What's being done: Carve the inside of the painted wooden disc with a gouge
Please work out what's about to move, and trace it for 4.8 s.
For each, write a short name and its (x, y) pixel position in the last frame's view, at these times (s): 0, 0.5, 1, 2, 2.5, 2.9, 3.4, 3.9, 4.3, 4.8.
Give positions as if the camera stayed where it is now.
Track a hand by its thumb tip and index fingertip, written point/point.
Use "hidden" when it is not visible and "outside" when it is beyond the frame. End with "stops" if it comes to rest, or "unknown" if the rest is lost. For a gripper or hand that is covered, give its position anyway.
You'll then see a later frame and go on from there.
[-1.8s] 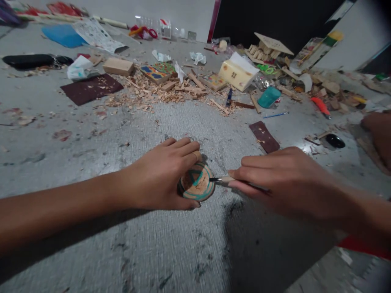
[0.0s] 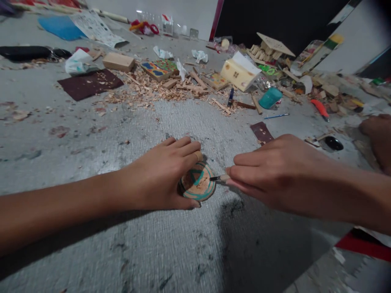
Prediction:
wooden disc with teal painted pattern: (198, 181) (199, 181) (199, 181) (197, 180) (198, 185) (199, 186) (198, 192) (198, 190) (198, 192) (200, 198)
wooden-handled carving gouge: (227, 178) (227, 181) (234, 182) (230, 179) (226, 179) (216, 206) (205, 211) (202, 207) (214, 209) (205, 230)
left hand: (198, 204)/(200, 169) (200, 201)/(203, 172) (196, 203)/(201, 168) (194, 202)/(200, 167) (198, 216)/(215, 164) (200, 211)/(208, 169) (204, 216)/(207, 177) (205, 219)/(206, 175) (199, 214)/(209, 176) (203, 228)/(221, 173)
right hand: (232, 175)/(246, 184) (232, 186)/(241, 198) (234, 184)/(236, 186) (226, 179)/(227, 180) (234, 183)/(228, 182) (216, 193)/(213, 189) (213, 198)/(211, 199) (213, 198)/(206, 195) (210, 199)/(215, 195) (209, 207)/(215, 212)

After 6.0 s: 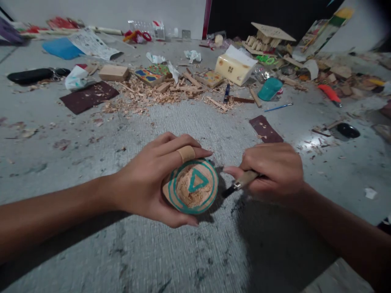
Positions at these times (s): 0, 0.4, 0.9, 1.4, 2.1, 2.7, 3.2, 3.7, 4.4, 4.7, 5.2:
wooden disc with teal painted pattern: (192, 186) (193, 196) (192, 208) (195, 198) (195, 178) (196, 185) (195, 186) (196, 181) (195, 183) (194, 182) (195, 196)
wooden-handled carving gouge: (244, 180) (217, 223) (210, 251) (211, 233) (246, 172) (216, 210) (210, 210) (225, 195) (216, 209) (212, 211) (252, 157)
left hand: (201, 229)/(214, 159) (197, 238)/(211, 171) (196, 248)/(213, 183) (211, 222)/(204, 179) (209, 210)/(202, 157) (207, 209)/(202, 166) (208, 200)/(201, 170) (212, 203)/(203, 159) (208, 204)/(203, 163) (210, 201)/(200, 166) (202, 238)/(211, 179)
right hand: (224, 170)/(244, 180) (206, 203)/(214, 204) (208, 219)/(213, 223) (210, 202)/(217, 212) (224, 160)/(238, 171) (208, 189)/(211, 191) (205, 184)/(208, 189) (213, 176)/(215, 178) (208, 187)/(207, 188) (205, 184)/(205, 187) (232, 147)/(233, 152)

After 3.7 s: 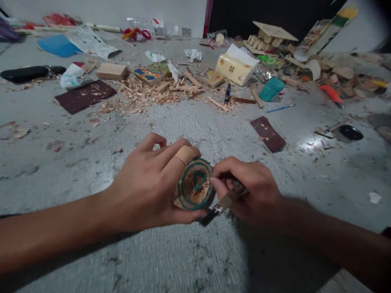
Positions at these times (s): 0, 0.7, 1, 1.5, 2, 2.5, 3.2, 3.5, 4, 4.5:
wooden disc with teal painted pattern: (195, 186) (194, 188) (193, 187) (195, 202) (196, 203) (198, 202) (200, 206) (197, 208) (196, 206) (196, 204)
wooden-handled carving gouge: (226, 201) (217, 216) (212, 218) (255, 161) (252, 163) (232, 182) (224, 187) (223, 189) (218, 186) (220, 187)
left hand: (212, 209)/(203, 162) (207, 210)/(203, 167) (210, 207)/(200, 170) (202, 246)/(212, 184) (178, 219)/(216, 181) (194, 231)/(202, 183) (197, 226)/(199, 191) (197, 232)/(202, 193) (197, 223)/(184, 198) (194, 220)/(182, 203)
right hand: (213, 181)/(215, 182) (208, 191)/(207, 192) (205, 188)/(205, 191) (233, 150)/(234, 155) (236, 167)/(245, 171) (232, 183)/(234, 183) (233, 185)/(236, 190) (226, 188)/(232, 194) (224, 186)/(225, 186) (226, 188)/(228, 190)

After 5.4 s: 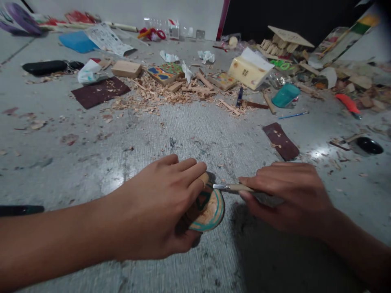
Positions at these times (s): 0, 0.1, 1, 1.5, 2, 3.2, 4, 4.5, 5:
wooden disc with teal painted pattern: (205, 210) (205, 210) (203, 209) (203, 209) (204, 209) (203, 207) (203, 208) (202, 205) (202, 192)
wooden-handled carving gouge: (237, 188) (235, 190) (224, 192) (232, 192) (228, 196) (236, 190) (227, 193) (229, 190) (243, 187)
left hand: (198, 224)/(196, 204) (198, 224)/(196, 204) (199, 222)/(194, 205) (196, 223)/(194, 204) (199, 227)/(193, 204) (193, 227)/(196, 198) (193, 224)/(192, 202) (195, 223)/(194, 197) (201, 215)/(201, 179)
right hand: (241, 191)/(246, 194) (241, 191)/(246, 195) (231, 195)/(228, 193) (237, 193)/(242, 200) (233, 198)/(238, 206) (236, 191)/(236, 193) (230, 195)/(234, 200) (231, 192)/(231, 193) (244, 187)/(241, 190)

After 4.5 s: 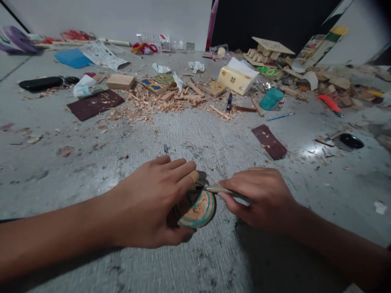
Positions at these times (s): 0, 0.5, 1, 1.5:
wooden disc with teal painted pattern: (196, 207) (195, 194) (195, 194) (195, 204)
wooden-handled carving gouge: (221, 190) (232, 187) (239, 176) (233, 193)
left hand: (190, 225)/(188, 199) (195, 217)/(194, 182) (194, 220)/(195, 181) (187, 229)/(201, 188)
right hand: (223, 192)/(223, 194) (233, 186)/(231, 189) (240, 177)/(238, 174) (241, 193)/(233, 193)

